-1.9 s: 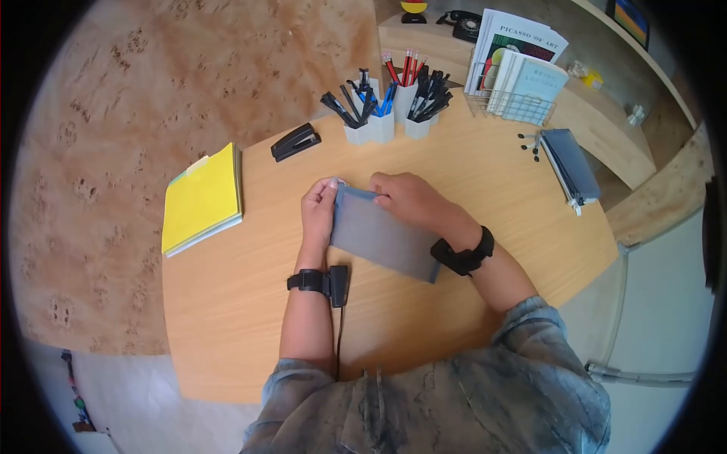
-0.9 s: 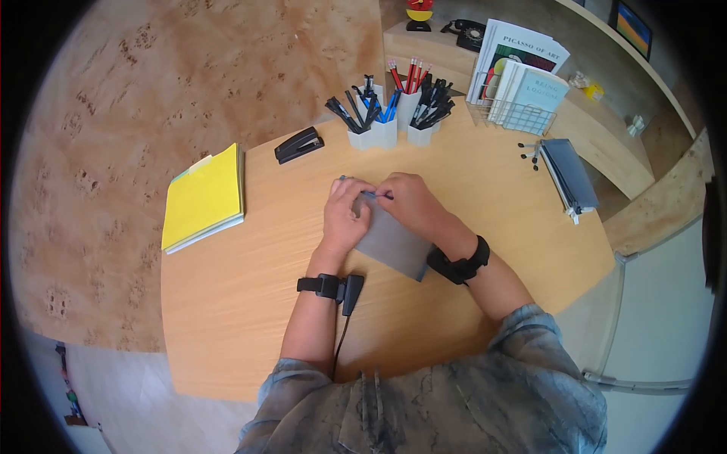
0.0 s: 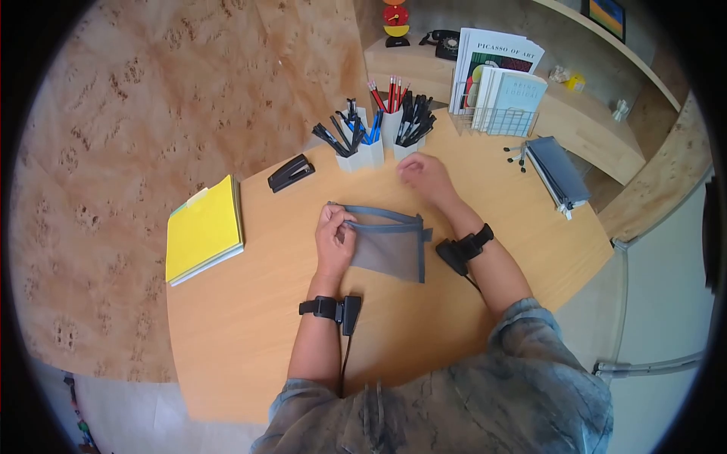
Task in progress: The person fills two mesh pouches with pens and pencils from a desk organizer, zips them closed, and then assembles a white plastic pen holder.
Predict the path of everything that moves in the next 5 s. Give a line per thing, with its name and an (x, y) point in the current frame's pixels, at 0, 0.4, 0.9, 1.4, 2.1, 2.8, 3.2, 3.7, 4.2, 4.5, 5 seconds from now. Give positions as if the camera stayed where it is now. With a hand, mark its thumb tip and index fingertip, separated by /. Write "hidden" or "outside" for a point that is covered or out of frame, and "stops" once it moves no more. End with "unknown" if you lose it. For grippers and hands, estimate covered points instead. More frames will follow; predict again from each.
gray mesh zipper pouch: (385, 244) (383, 230) (384, 227) (392, 224) (395, 220) (393, 221) (393, 222) (389, 230) (387, 228) (386, 229) (389, 217)
black pen: hidden (410, 133) (382, 149) (389, 236) (393, 232) hidden hidden hidden hidden hidden hidden
black pen: hidden hidden hidden hidden (437, 106) (391, 239) (391, 241) hidden hidden hidden hidden
black pen: hidden hidden hidden hidden hidden (417, 132) (418, 119) (381, 207) (371, 168) (387, 212) hidden
left hand: (351, 226)/(354, 224) (349, 221)/(353, 215) (351, 222)/(356, 213) (358, 222)/(363, 213) (362, 220)/(367, 211) (363, 221)/(369, 211) (363, 222)/(367, 211) (362, 221)/(367, 212) (360, 222)/(365, 211) (359, 221)/(364, 210) (358, 218)/(358, 206)
right hand: (401, 174)/(400, 169) (403, 144)/(406, 135) (391, 125)/(397, 128) (410, 137)/(420, 142) (449, 96)/(451, 96) (426, 134)/(435, 134) (428, 110)/(437, 112) (376, 199)/(379, 195) (378, 157)/(382, 142) (381, 203)/(378, 198) (416, 144)/(417, 136)

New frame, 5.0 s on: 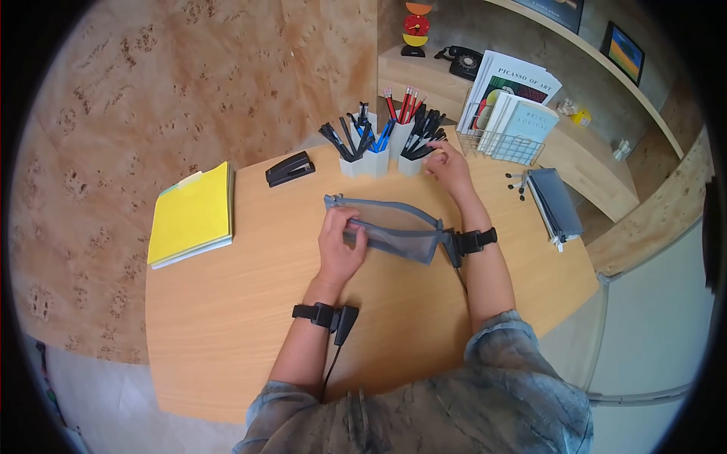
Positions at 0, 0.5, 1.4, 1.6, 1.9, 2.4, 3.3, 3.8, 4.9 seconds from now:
black pen: hidden hidden hidden (428, 150) (429, 150) (394, 203) hidden hidden hidden
black pen: hidden hidden hidden hidden hidden hidden (434, 127) (385, 225) hidden
black pen: hidden hidden hidden hidden hidden (417, 150) (417, 150) (417, 150) (387, 213)
right hand: (425, 159)/(427, 152) (421, 163)/(416, 153) (424, 156)/(426, 158) (439, 150)/(442, 153) (435, 147)/(437, 151) (396, 184)/(397, 182) (439, 126)/(438, 121) (399, 174)/(405, 182) (392, 210)/(393, 205)

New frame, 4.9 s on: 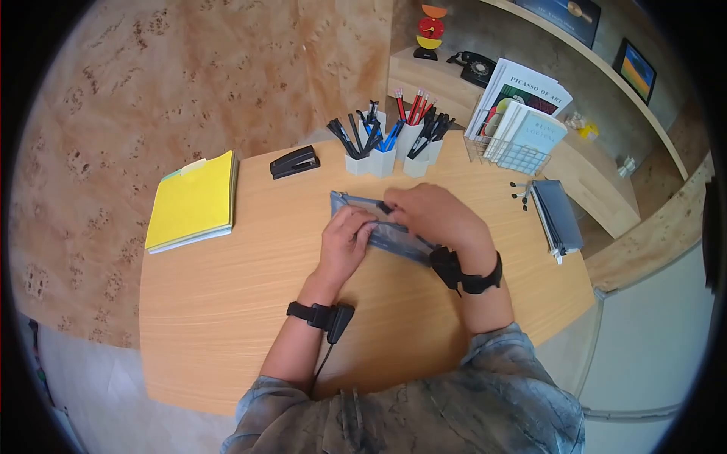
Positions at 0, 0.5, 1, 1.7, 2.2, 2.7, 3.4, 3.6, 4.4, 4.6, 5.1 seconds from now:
black pen: hidden (429, 141) (464, 114) hidden hidden hidden hidden hidden hidden hidden hidden
black pen: hidden hidden (416, 144) (416, 144) (414, 145) (411, 136) (414, 159) (393, 202) hidden hidden hidden
left hand: (371, 225)/(373, 220) (368, 225)/(369, 220) (369, 225)/(369, 220) (367, 224)/(368, 220) (367, 225)/(369, 220) (367, 226)/(369, 220) (367, 225)/(368, 220) (366, 226)/(368, 221) (368, 228)/(368, 223) (368, 230)/(367, 225) (357, 228)/(354, 223)
right hand: (396, 210)/(397, 206) (436, 137)/(441, 144) (459, 105)/(460, 112) (426, 147)/(423, 147) (413, 159)/(412, 150) (413, 147)/(420, 133) (414, 152)/(414, 153) (396, 212)/(405, 211) (397, 193)/(398, 196) (400, 158)/(393, 148) (379, 143)/(376, 135)

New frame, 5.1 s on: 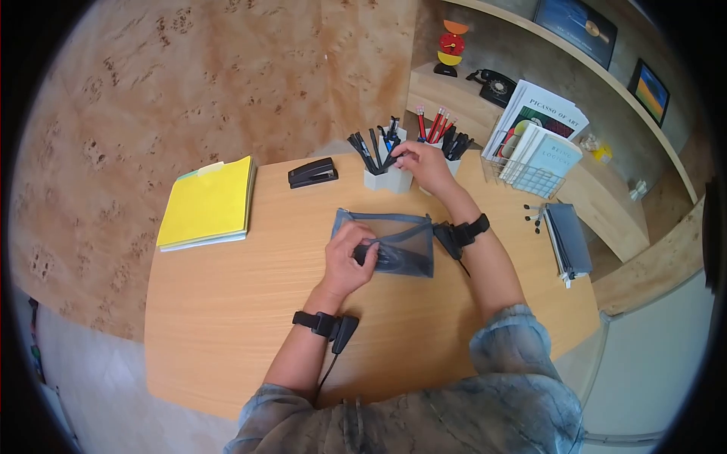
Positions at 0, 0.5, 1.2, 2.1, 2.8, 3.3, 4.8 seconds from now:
gray mesh zipper pouch: (392, 243) (398, 245) (396, 248) (395, 254) (394, 258) (387, 257) (392, 262)
black pen: (391, 160) (412, 229) (394, 229) (387, 235) hidden hidden hidden
black pen: hidden hidden (388, 157) (396, 224) hidden hidden hidden
left hand: (374, 244)/(371, 240) (377, 246)/(374, 241) (376, 250)/(375, 243) (375, 252)/(373, 246) (376, 255)/(374, 249) (373, 253)/(372, 248) (370, 259)/(364, 241)
right hand: (400, 161)/(397, 153) (407, 205)/(404, 199) (394, 144)/(402, 144) (396, 220)/(397, 220) (398, 144)/(400, 145) (373, 128)/(374, 123) (433, 261)/(427, 236)

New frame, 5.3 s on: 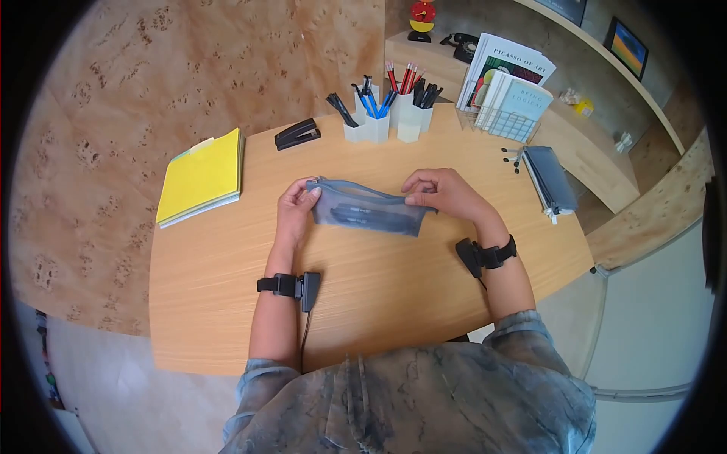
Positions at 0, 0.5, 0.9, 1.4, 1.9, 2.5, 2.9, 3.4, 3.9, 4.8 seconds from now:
gray mesh zipper pouch: (367, 209) (366, 235) (364, 239) (365, 238) (348, 225) stops
bunch of black pens: (342, 111) (342, 111) (342, 111) (342, 111) (342, 111) (342, 112) (346, 110) (338, 89) (364, 159) (344, 203)
left hand: (319, 190)/(318, 180) (318, 200)/(316, 196) (318, 197)/(318, 194) (320, 198)/(319, 192) (293, 198)/(293, 191) stops
right hand: (411, 198)/(409, 193) (334, 201)/(311, 189) (333, 193)/(331, 192) (333, 195)/(331, 193) (355, 101)/(353, 105) (333, 101)/(342, 97) (341, 103)/(351, 98) (340, 75)/(354, 70) (355, 133)/(366, 128) (329, 189)/(338, 188)

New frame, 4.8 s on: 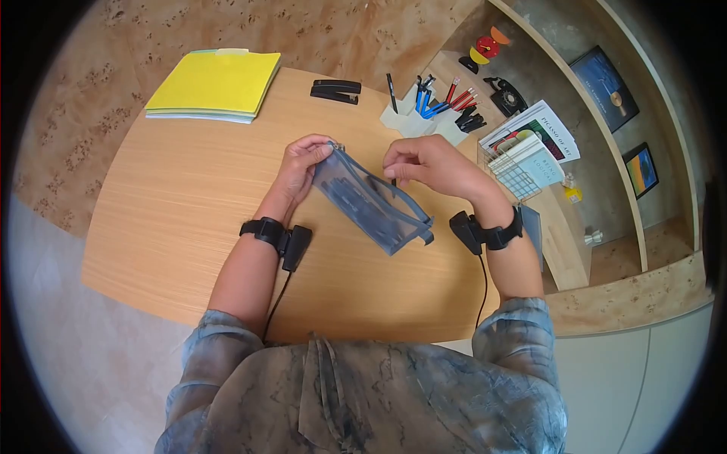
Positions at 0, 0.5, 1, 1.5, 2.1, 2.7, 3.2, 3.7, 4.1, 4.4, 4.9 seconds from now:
gray mesh zipper pouch: (370, 200) (370, 200) (366, 201) (370, 201) (367, 205) (370, 194) (360, 192) (372, 190) (386, 187) (377, 196) (374, 191)
bunch of black pens: (394, 182) (397, 164) hidden hidden hidden hidden hidden hidden hidden hidden hidden
right hand: (393, 162)/(398, 165) (395, 158)/(403, 162) (387, 194)/(395, 192) (419, 201)/(402, 185) (358, 155)/(351, 149) (447, 219)/(442, 205) (401, 195)/(398, 190) (418, 182)/(411, 179) (435, 187)/(432, 191) (418, 190)/(415, 191) (407, 196)/(397, 189)

